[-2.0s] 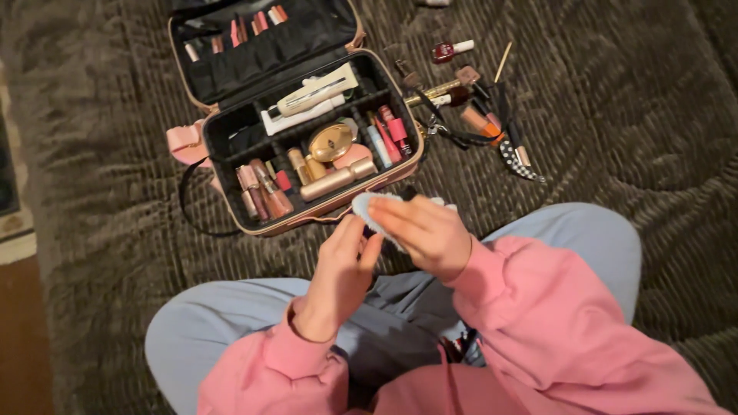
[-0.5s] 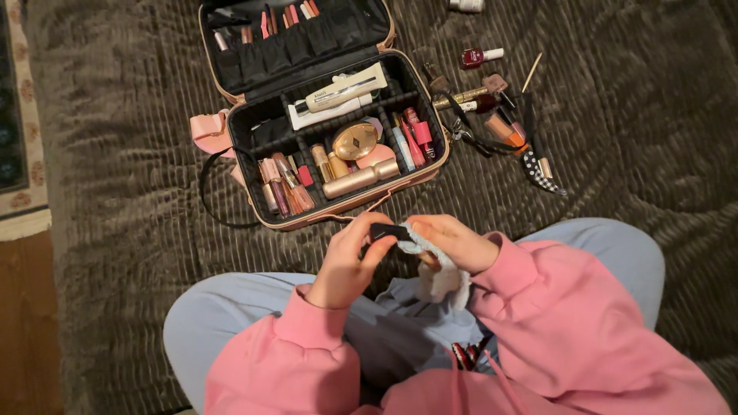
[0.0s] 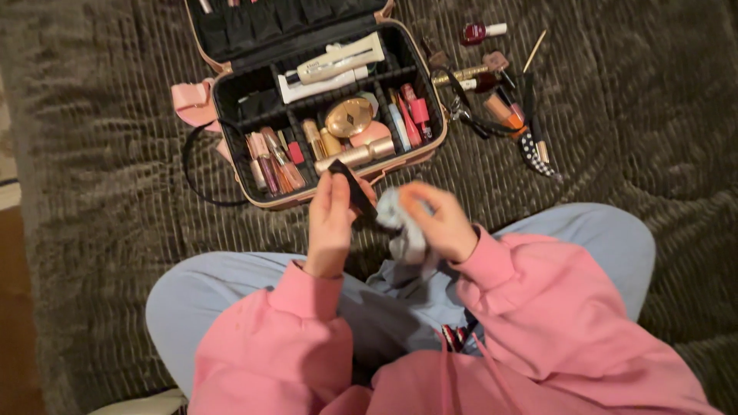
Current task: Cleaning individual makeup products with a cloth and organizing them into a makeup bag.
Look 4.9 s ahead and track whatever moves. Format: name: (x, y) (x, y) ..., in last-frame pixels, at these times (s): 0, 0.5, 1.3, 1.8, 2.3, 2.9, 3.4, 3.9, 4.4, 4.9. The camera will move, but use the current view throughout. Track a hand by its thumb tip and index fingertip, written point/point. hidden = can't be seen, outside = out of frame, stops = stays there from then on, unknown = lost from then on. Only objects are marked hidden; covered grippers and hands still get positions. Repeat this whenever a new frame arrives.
light blue cloth: (401, 226) (396, 231) (392, 239) (403, 274) (394, 235) (395, 254) (413, 284) (392, 254) (403, 287) (403, 282)
black makeup tube: (354, 191) (369, 233) hidden hidden hidden hidden (379, 226) (379, 222) (379, 218) (371, 215)
left hand: (343, 180)/(366, 185) (352, 184)/(374, 242) (376, 202)/(375, 195) (374, 203)/(373, 192) (377, 196)/(363, 186) (371, 195)/(363, 192) (375, 202)/(375, 191) (367, 201)/(367, 196) (375, 201)/(371, 194) (374, 208)/(375, 198)
right hand: (404, 197)/(396, 197) (384, 232)/(376, 209) (385, 245)/(388, 238) (378, 239)/(377, 249) (380, 234)/(381, 217) (383, 234)/(384, 227) (385, 221)/(389, 243) (379, 230)/(387, 226) (384, 235)/(385, 237) (385, 237)/(384, 251)

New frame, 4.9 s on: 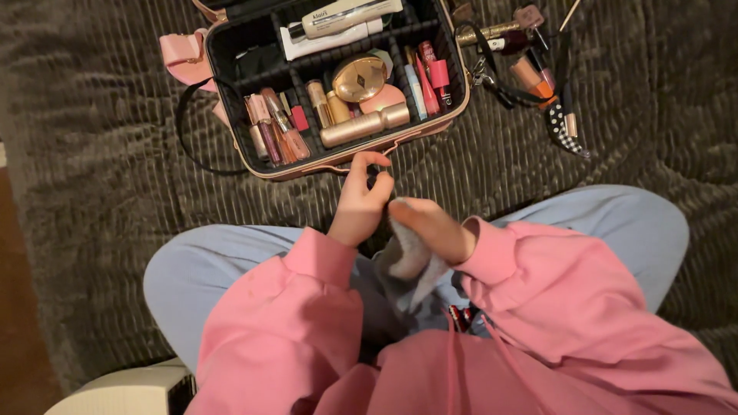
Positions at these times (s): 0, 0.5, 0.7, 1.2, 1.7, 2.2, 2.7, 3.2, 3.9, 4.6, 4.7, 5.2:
light blue cloth: (412, 256) (403, 254) (421, 263) (404, 250) (404, 256) (422, 275) (411, 251) (399, 253) (401, 253) stops
black makeup tube: (381, 184) (383, 183) (389, 195) stops
left hand: (384, 177)/(386, 166) (391, 172)/(386, 163) (389, 173)/(393, 162) (396, 182)/(388, 177) (399, 170)/(387, 167) (391, 167)/(396, 162) (390, 177)/(392, 169) (399, 180)/(386, 174) (394, 185)/(389, 176) stops
right hand: (394, 208)/(393, 223) (391, 222)/(408, 203) (401, 218)/(401, 222) (401, 227)/(414, 209) (393, 224)/(405, 212) (403, 209)/(404, 235) (396, 216)/(401, 227) (395, 231)/(412, 206) (391, 231)/(413, 214) (394, 229)/(413, 208) (391, 227)/(406, 220) (399, 230)/(412, 204)

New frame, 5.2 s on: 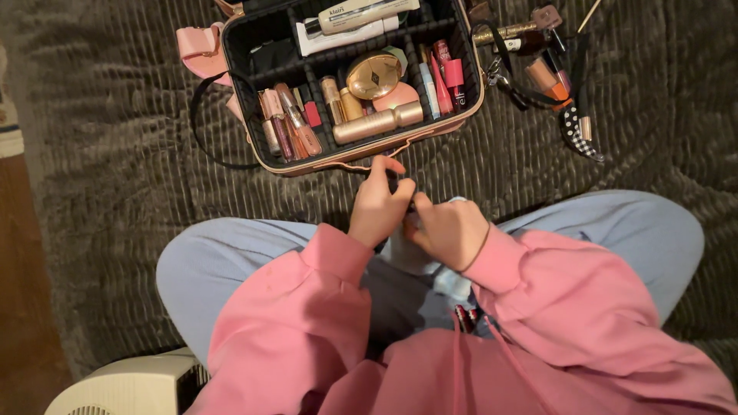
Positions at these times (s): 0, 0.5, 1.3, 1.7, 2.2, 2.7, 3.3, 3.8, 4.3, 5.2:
light blue cloth: (413, 254) (433, 256) (409, 240) (410, 240) (421, 252) (430, 246) (440, 238) (476, 170) (415, 210) (485, 201)
black makeup tube: (401, 194) (405, 196) (322, 158) (305, 132) (286, 103) stops
lip gloss with orange cap: (548, 82) (548, 82) (548, 82) (548, 82) (548, 82) (544, 81) (490, 81) (420, 156) (395, 207) (410, 205)
left hand: (408, 185)/(401, 174) (411, 181)/(410, 168) (320, 125)/(308, 122) (307, 103)/(265, 97) (463, 114)/(462, 97) (526, 76)/(536, 68) (470, 105)/(484, 71) (407, 162)/(414, 171) (401, 212)/(404, 204) (407, 229)/(411, 198)
right hand: (407, 230)/(421, 203) (407, 228)/(413, 219) (400, 228)/(416, 222) (403, 224)/(421, 213) (421, 272)/(420, 233) (583, 332)/(590, 346) (436, 225)/(439, 216) (510, 161)/(515, 155) (402, 228)/(405, 192) (492, 181)/(501, 164)

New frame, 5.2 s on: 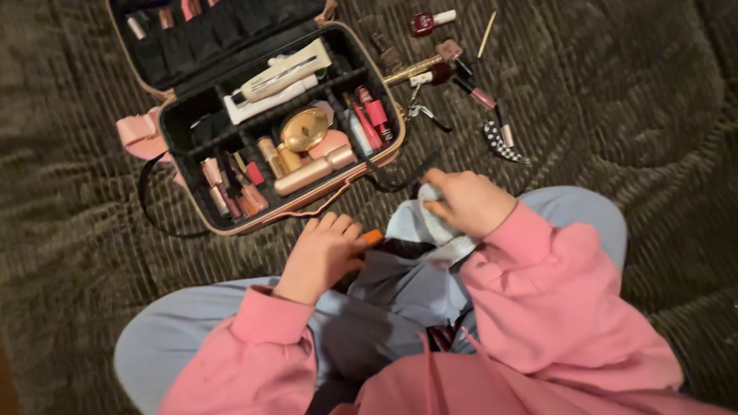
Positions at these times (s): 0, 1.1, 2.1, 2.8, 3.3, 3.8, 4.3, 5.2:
light blue cloth: (429, 224) (437, 199) stops
dark nail polish with white patterned cap: (431, 76) (452, 97) (229, 104) (192, 114) stops
red nail polish with white cap: (431, 22) (431, 22) (431, 22) (431, 22) (431, 22) (431, 22) outside (205, 110)
left hand: (364, 264)/(361, 236) (451, 100)/(441, 91) (185, 167)/(149, 155) (166, 181)/(168, 186) (185, 173)/(150, 164) (185, 162)/(186, 162) (183, 163)/(186, 163) (185, 167)/(174, 155)
right hand: (428, 206)/(434, 189) (464, 121)/(483, 73) (218, 128)/(208, 96) (181, 113)/(168, 111) (264, 88)/(245, 83) (476, 33)/(467, 18) outside (203, 103)/(183, 85)

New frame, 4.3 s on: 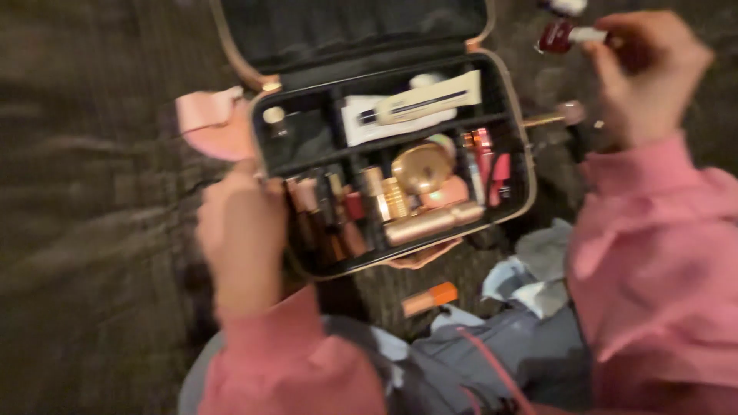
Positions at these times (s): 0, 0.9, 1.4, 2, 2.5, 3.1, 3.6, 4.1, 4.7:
red nail polish with white cap: (567, 37) (292, 113) stops
square dark brown nail polish: hidden hidden (522, 105) (558, 51) (320, 109) (326, 105) (317, 111) stops
mauve nail polish with black cap: (572, 115) (572, 115) (572, 115) (572, 115) (572, 115) (572, 115) (579, 112) (594, 94) (287, 135)
right hand: (586, 38)/(594, 26) (331, 125)/(321, 101) (520, 97)/(531, 88) (557, 53)/(572, 28) (316, 117)/(308, 98) (317, 122)/(309, 94) (598, 123)/(592, 112) (607, 105)/(610, 87) (283, 137)/(275, 111)

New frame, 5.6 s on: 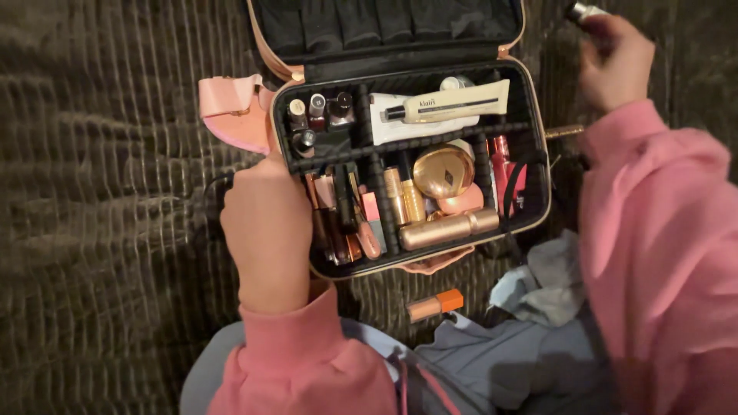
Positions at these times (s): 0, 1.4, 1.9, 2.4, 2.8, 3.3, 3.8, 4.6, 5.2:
silver nail polish with white cap: (588, 16) (307, 139) (318, 140) stops
dark bottle with pink cap: (518, 181) (518, 181) (518, 181) (518, 181) (518, 181) (518, 181) (524, 207) (381, 146) (329, 139)
left hand: (278, 188)/(279, 157) (271, 184)/(284, 189) (266, 184)/(271, 187) (275, 190)/(272, 197) (274, 187)/(270, 194) (280, 181)/(274, 184) (270, 182)/(267, 188) (270, 188)/(277, 187) (272, 174)/(285, 187)
right hand: (589, 42)/(586, 20) (324, 150)/(294, 131) (503, 133)/(486, 122) (538, 160)/(522, 145) (518, 181)/(515, 158) (509, 181)/(502, 147) (515, 196)/(510, 159) (396, 158)/(401, 129) (345, 153)/(325, 144)

